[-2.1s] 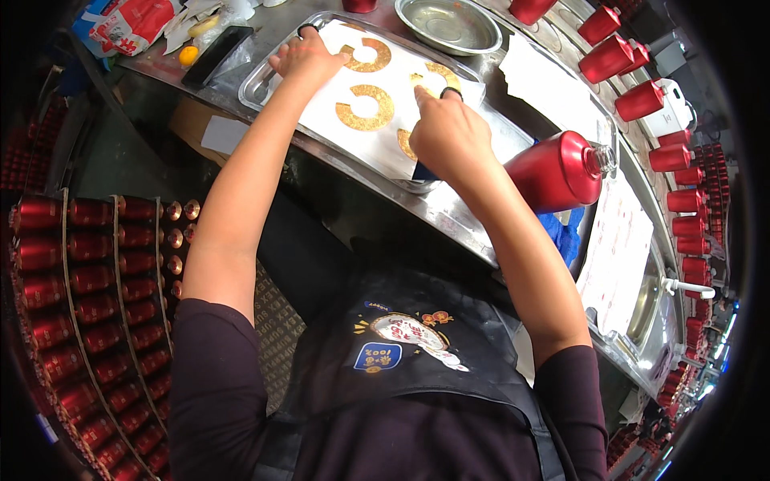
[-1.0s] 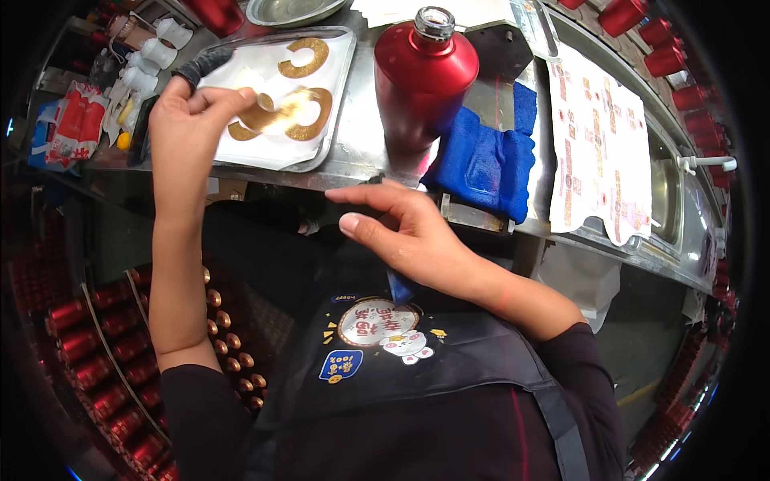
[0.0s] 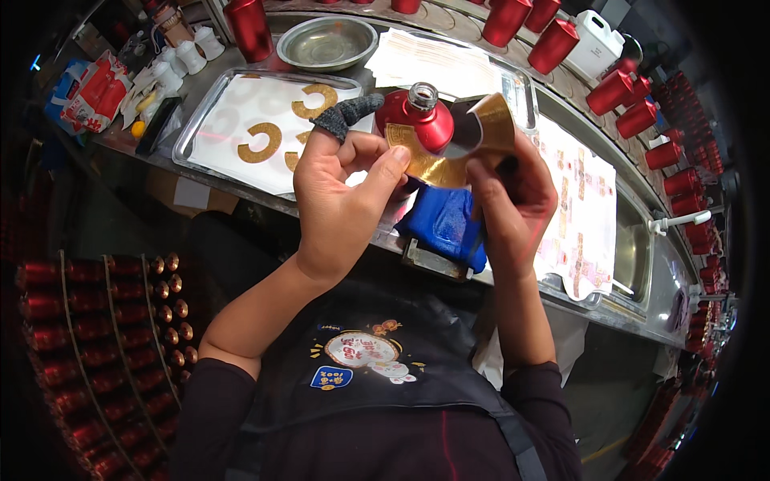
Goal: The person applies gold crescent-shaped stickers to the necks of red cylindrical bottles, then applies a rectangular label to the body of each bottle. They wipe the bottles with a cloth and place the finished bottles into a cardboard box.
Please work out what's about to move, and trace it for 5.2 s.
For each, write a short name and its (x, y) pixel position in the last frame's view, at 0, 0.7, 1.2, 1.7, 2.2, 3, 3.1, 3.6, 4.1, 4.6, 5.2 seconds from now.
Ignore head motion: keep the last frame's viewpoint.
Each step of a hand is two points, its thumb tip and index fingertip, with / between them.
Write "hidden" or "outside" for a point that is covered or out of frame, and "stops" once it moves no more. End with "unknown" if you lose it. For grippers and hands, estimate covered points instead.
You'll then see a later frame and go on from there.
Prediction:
gold crescent sticker: (448, 166) (435, 158) (447, 161) (451, 161) (444, 161) (426, 162) (427, 162) (423, 164) (434, 165) (443, 161) (419, 140)
left hand: (403, 153)/(383, 142) (413, 149)/(387, 105) (415, 146)/(393, 107) (418, 144)/(398, 109) (417, 144)/(395, 107) (409, 145)/(388, 102) (411, 145)/(389, 101) (410, 143)/(391, 102) (426, 140)/(398, 116) (416, 170)/(404, 137) (432, 182)/(419, 157)
right hand: (472, 167)/(492, 115) (455, 136)/(478, 87) (447, 147)/(481, 89) (456, 142)/(483, 88) (456, 139)/(477, 91) (446, 145)/(467, 93) (448, 142)/(471, 90) (448, 142)/(469, 89) (444, 136)/(459, 89) (449, 131)/(463, 86) (448, 121)/(464, 79)

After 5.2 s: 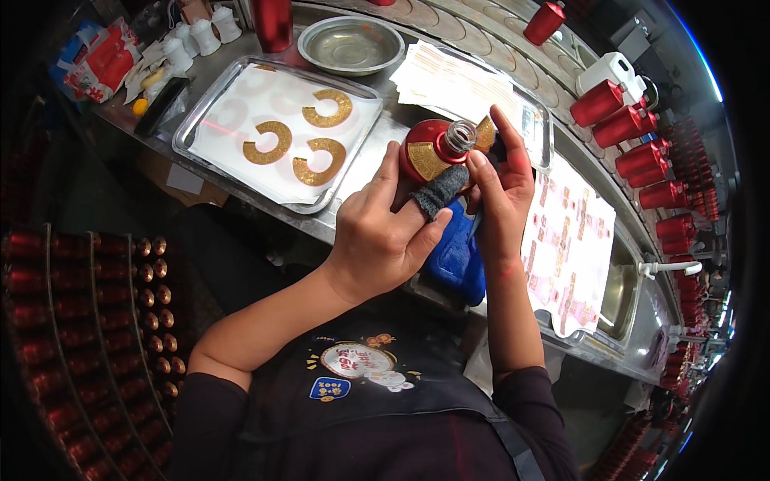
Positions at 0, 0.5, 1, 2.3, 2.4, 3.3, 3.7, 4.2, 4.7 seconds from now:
red cylindrical bottle: (431, 159) (417, 177) (421, 180) (417, 191) (416, 191) (415, 189) (421, 189) (429, 189) (427, 192)
gold crescent sticker: (433, 165) (426, 171) (426, 179) (435, 193) (433, 196) (431, 196) (436, 197) (438, 203) (429, 199)
dark blue scraper: hidden hidden hidden (448, 261) (452, 263) (453, 264) (498, 214) (498, 184) (501, 198)
left hand: (445, 216)/(435, 187) (433, 210)/(398, 137) (433, 223)/(427, 131) (431, 198)/(440, 149) (428, 200)/(439, 151) (432, 204)/(439, 150) (433, 210)/(437, 152) (445, 209)/(439, 145) (439, 224)/(443, 145)
right hand: (470, 154)/(491, 111) (456, 160)/(478, 107) (454, 167)/(482, 109) (443, 201)/(450, 171) (444, 195)/(448, 177) (431, 209)/(447, 178) (514, 181)/(501, 167) (491, 174)/(503, 154) (485, 200)/(499, 180)

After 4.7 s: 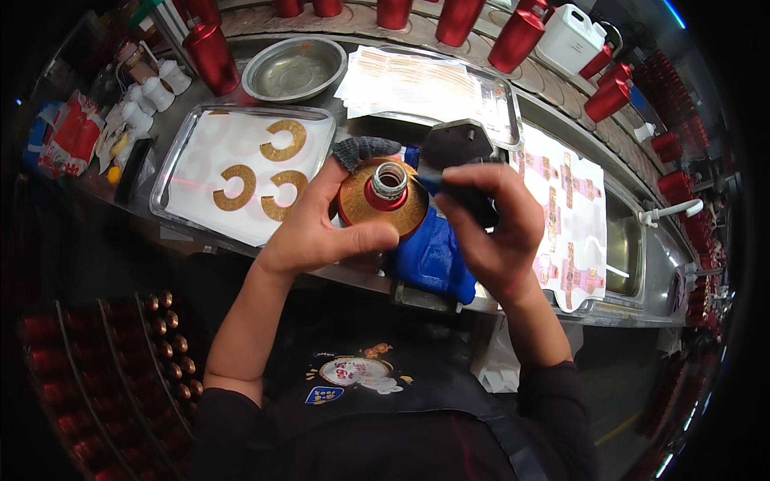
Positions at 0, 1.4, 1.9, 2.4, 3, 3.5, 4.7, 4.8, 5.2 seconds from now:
red cylindrical bottle: (381, 207) (397, 206) (396, 202) (397, 206) (390, 204) (388, 201) (373, 200) (369, 202) (373, 210)
gold crescent sticker: (385, 214) (394, 207) (402, 205) (395, 209) (388, 207) (383, 206) (375, 205) (369, 214) (371, 222)
dark blue scraper: (460, 195) (418, 221) (406, 255) (424, 226) (415, 223) (406, 223) (420, 252) (437, 200) (426, 156)
left hand: (397, 238)/(391, 154) (422, 222)/(391, 165) (427, 234)/(379, 160) (417, 244)/(384, 161) (409, 231)/(372, 158) (406, 243)/(367, 160) (395, 236)/(355, 170) (389, 246)/(361, 173) (363, 261)/(367, 163)
right hand: (445, 199)/(452, 178) (425, 239)/(407, 232) (416, 257)/(401, 250) (426, 236)/(421, 227) (417, 233)/(411, 219) (411, 237)/(405, 221) (414, 253)/(416, 233) (422, 199)/(432, 177) (412, 151)/(418, 137)

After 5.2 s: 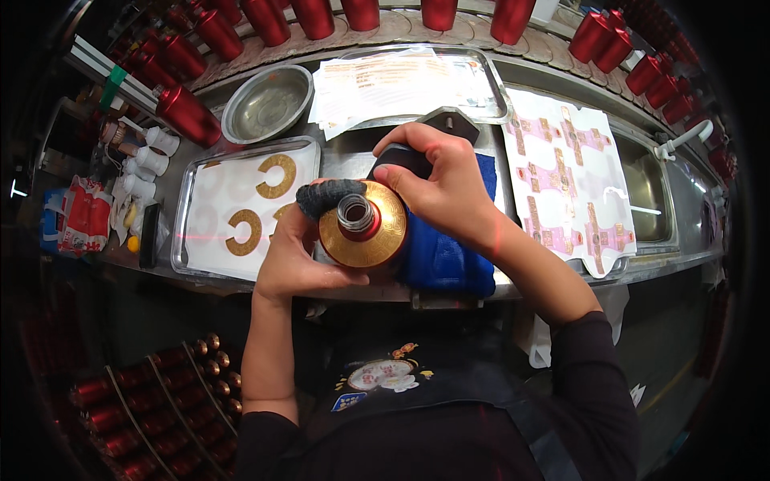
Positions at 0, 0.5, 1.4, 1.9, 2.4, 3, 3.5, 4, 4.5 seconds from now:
red cylindrical bottle: (363, 231) (370, 226) (373, 227) (379, 231) (337, 220) (330, 195) (332, 202) (373, 194) (374, 205)
gold crescent sticker: (365, 243) (376, 239) (379, 235) (384, 240) (319, 213) (330, 192) (335, 193) (380, 192) (379, 207)
dark blue scraper: (401, 164) (429, 189) (407, 159) (339, 165) (368, 145) (356, 196) (346, 244) (358, 238) (376, 280)
left hand: (365, 282)/(347, 185) (399, 260)/(353, 189) (402, 267)/(349, 189) (393, 271)/(335, 184) (335, 246)/(283, 189) (369, 240)/(306, 178) (326, 218)/(306, 186) (399, 232)/(346, 194) (413, 235)/(343, 196)
right hand: (384, 163)/(388, 146) (411, 189)/(418, 165) (389, 160)/(387, 147) (322, 185)/(310, 172) (356, 163)/(360, 140) (363, 283)/(382, 280) (355, 279)/(348, 272) (376, 256)/(343, 254) (397, 292)/(372, 291)

